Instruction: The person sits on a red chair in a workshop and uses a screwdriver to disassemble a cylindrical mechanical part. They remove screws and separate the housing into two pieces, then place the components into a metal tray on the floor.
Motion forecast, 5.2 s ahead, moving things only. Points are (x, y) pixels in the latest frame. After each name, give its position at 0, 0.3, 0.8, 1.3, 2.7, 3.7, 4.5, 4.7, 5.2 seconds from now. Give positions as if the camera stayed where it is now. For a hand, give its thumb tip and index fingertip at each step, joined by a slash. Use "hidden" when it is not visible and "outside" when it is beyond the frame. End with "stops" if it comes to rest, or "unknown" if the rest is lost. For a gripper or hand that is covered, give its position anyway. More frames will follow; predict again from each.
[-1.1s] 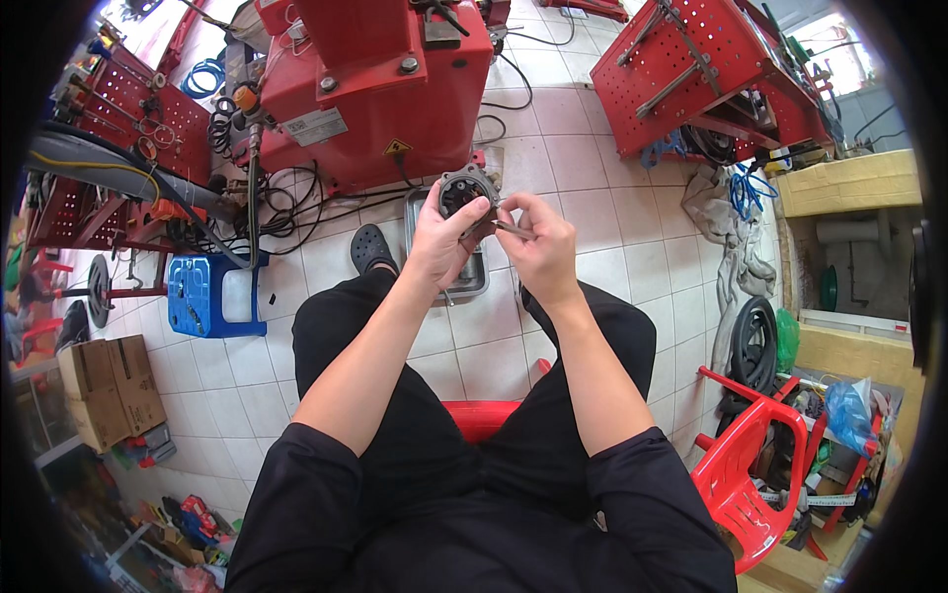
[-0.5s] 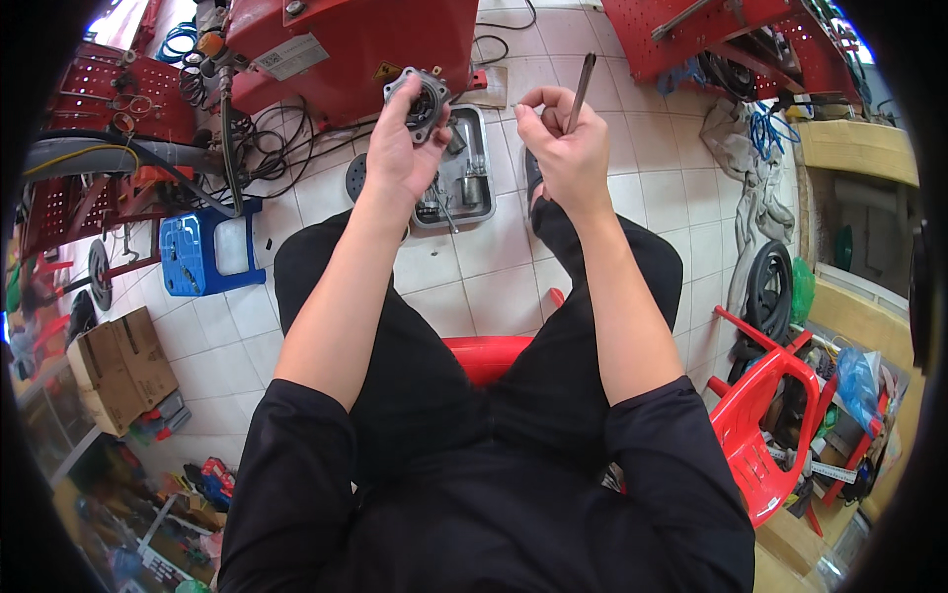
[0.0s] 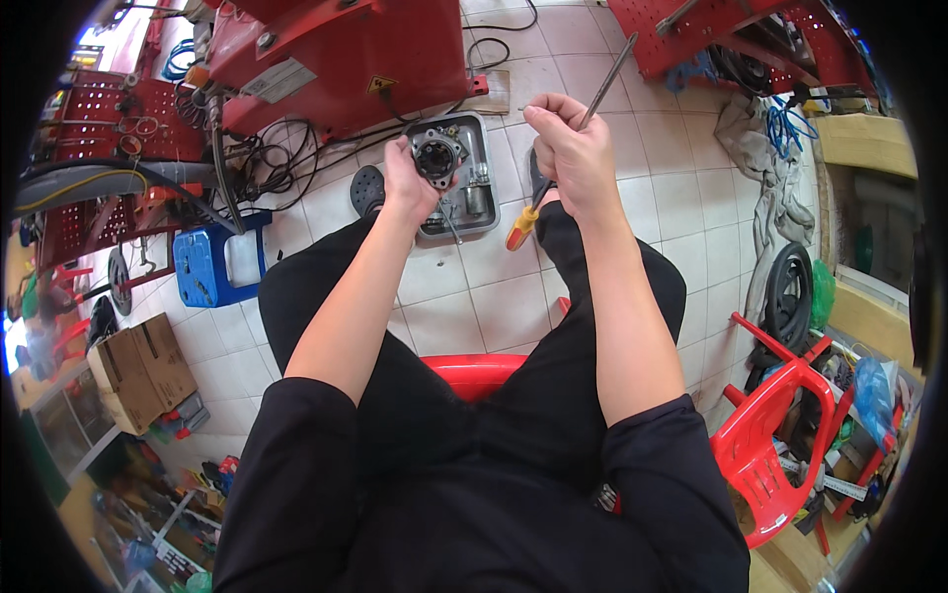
round grey metal housing: (437, 156) (449, 152) (507, 101) (500, 88) (513, 116) (540, 110) (512, 99) (480, 111) (459, 133)
long screwdriver with yellow handle: (567, 148) (588, 141) (581, 140) (572, 136) (576, 154) (587, 126) (562, 132) (533, 143) (487, 166)
small metal roller: (440, 264) (440, 264) (440, 264) (440, 264) (440, 264) (437, 274) (439, 184) (442, 96) hidden
tiny metal spring: hidden hidden (541, 104) (520, 113) (524, 123) (545, 122) (513, 117) (480, 132) (466, 142)
left hand: (408, 141)/(440, 141) (419, 142)/(449, 136) (474, 89)/(504, 83) (466, 75)/(474, 83) (494, 100)/(487, 78) (446, 278)/(433, 272) (484, 146)/(487, 144) (421, 106)/(420, 105) (427, 122)/(427, 121)
right hand: (529, 110)/(531, 110) (548, 104)/(547, 106) (553, 103)/(551, 105) (534, 115)/(531, 111) (539, 129)/(531, 121) (546, 125)/(548, 118) (521, 116)/(517, 117) (488, 131)/(489, 132) (461, 162)/(463, 158)

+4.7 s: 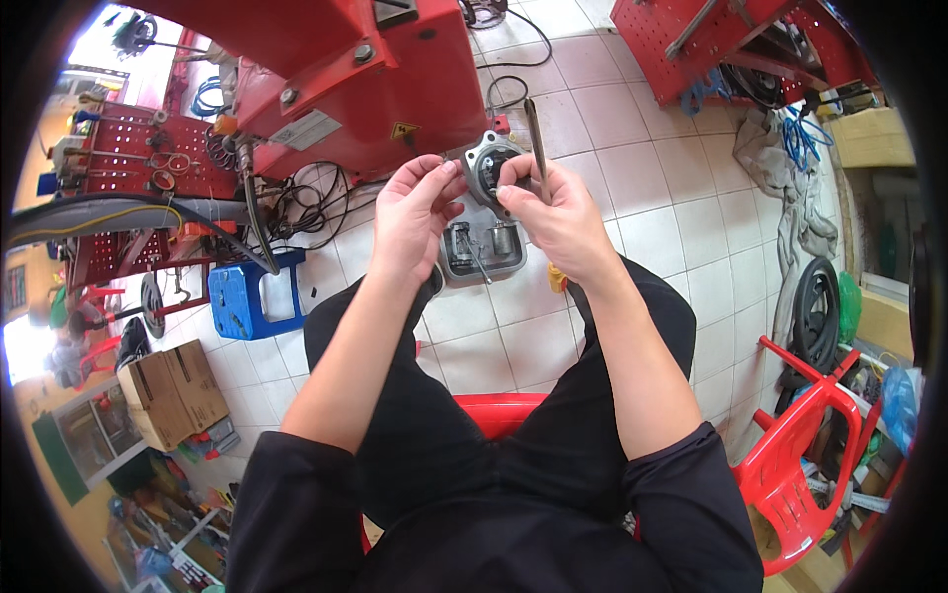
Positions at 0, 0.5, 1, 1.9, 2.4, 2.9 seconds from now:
round grey metal housing: (493, 170) (478, 187) (463, 195) (488, 211) stops
long screwdriver with yellow handle: (545, 200) (506, 218) (522, 217) (551, 197) (559, 193) (561, 196)
tiny metal spring: (495, 191) (484, 199) (475, 206) (506, 179) (509, 185) hidden
left hand: (440, 163)/(439, 161) (447, 178)/(447, 176) (442, 163)/(445, 164) (503, 184)/(498, 176) (510, 197)/(505, 178) (512, 199)/(509, 182)
right hand: (502, 191)/(503, 190) (481, 216)/(483, 210) (481, 203)/(482, 201) (516, 180)/(513, 177) (518, 182)/(514, 181) (518, 185)/(520, 184)

